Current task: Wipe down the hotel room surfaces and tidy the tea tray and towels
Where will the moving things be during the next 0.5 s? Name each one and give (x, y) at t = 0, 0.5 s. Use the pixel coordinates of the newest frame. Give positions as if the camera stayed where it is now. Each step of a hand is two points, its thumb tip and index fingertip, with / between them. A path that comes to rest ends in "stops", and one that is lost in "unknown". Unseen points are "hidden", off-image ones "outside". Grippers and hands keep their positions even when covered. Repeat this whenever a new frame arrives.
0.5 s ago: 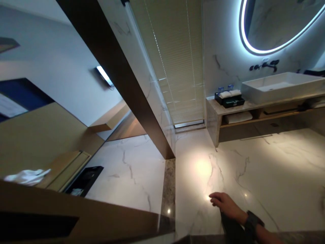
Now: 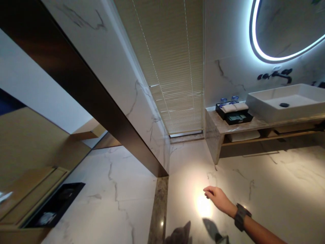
right hand: (206, 195)/(202, 195) (161, 188)/(161, 191)

